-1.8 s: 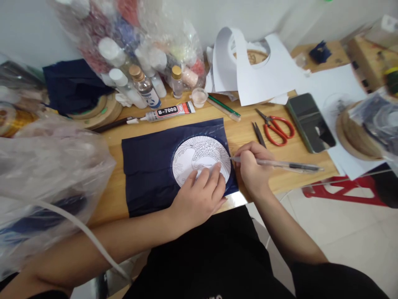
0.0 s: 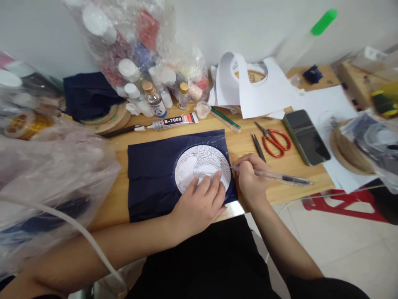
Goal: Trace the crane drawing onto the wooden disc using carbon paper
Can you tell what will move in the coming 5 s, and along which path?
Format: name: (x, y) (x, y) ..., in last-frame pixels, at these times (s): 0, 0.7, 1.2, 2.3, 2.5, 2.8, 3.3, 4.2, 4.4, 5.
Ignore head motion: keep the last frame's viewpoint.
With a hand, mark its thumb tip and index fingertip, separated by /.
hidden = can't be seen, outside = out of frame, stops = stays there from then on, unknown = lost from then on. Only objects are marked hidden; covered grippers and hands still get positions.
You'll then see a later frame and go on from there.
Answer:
clear ballpoint pen: (271, 175) (266, 176) (264, 175) (271, 176) (268, 175) (269, 175) (272, 174) (280, 185) (280, 181) (271, 169)
right hand: (243, 163)/(236, 168) (236, 164)/(230, 168) (235, 165)/(229, 169) (241, 165)/(234, 169) (238, 164)/(231, 169) (239, 164)/(232, 169) (242, 163)/(235, 169) (248, 165)/(241, 170) (251, 162)/(244, 164) (249, 158)/(243, 159)

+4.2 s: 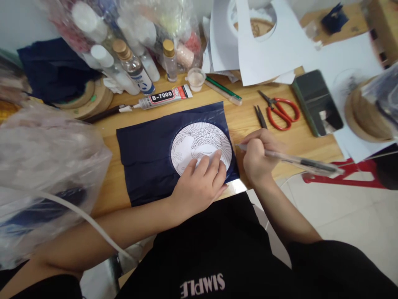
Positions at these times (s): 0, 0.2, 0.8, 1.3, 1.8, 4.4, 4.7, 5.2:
clear ballpoint pen: (287, 159) (287, 154) (277, 143) (275, 144) (283, 146) (294, 152) (291, 152) (277, 152)
right hand: (251, 141)/(242, 146) (254, 137)/(246, 140) (252, 133)/(245, 133) (252, 123)/(243, 133) (249, 121)/(250, 130) (289, 95)/(242, 140) (259, 121)/(247, 135) (243, 140)/(236, 141)

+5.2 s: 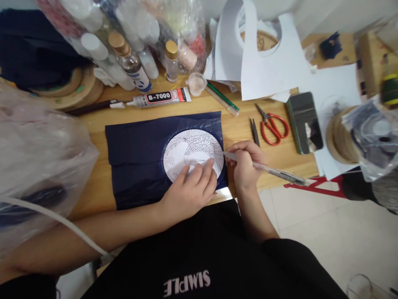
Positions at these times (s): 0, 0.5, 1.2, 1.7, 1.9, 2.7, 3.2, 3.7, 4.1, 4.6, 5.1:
right hand: (236, 152)/(229, 152) (232, 153)/(223, 156) (232, 154)/(223, 156) (232, 154)/(223, 155) (232, 153)/(222, 155) (235, 155)/(226, 156) (233, 154)/(224, 156) (238, 156)/(229, 157) (236, 156)/(226, 157) (236, 156)/(227, 157) (242, 157)/(231, 159)

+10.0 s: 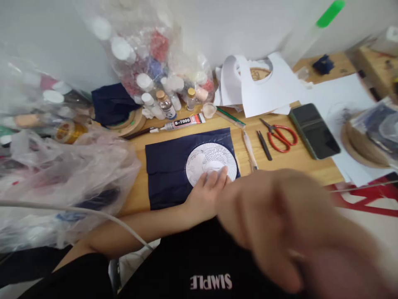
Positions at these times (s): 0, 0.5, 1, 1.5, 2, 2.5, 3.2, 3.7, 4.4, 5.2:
clear ballpoint pen: (249, 149) (249, 149) (249, 149) (249, 149) (273, 168) (267, 171) (273, 173) (274, 173) (268, 170) (267, 170)

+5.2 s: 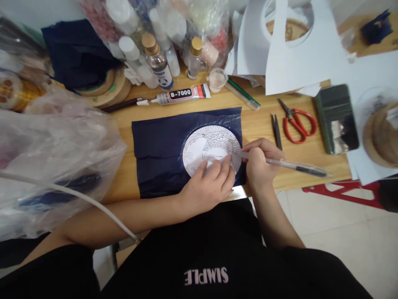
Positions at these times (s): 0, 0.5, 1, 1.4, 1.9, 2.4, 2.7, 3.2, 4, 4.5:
clear ballpoint pen: (282, 164) (284, 164) (284, 164) (286, 164) (291, 167) (286, 166) (287, 167) (286, 166) (290, 169) (287, 166)

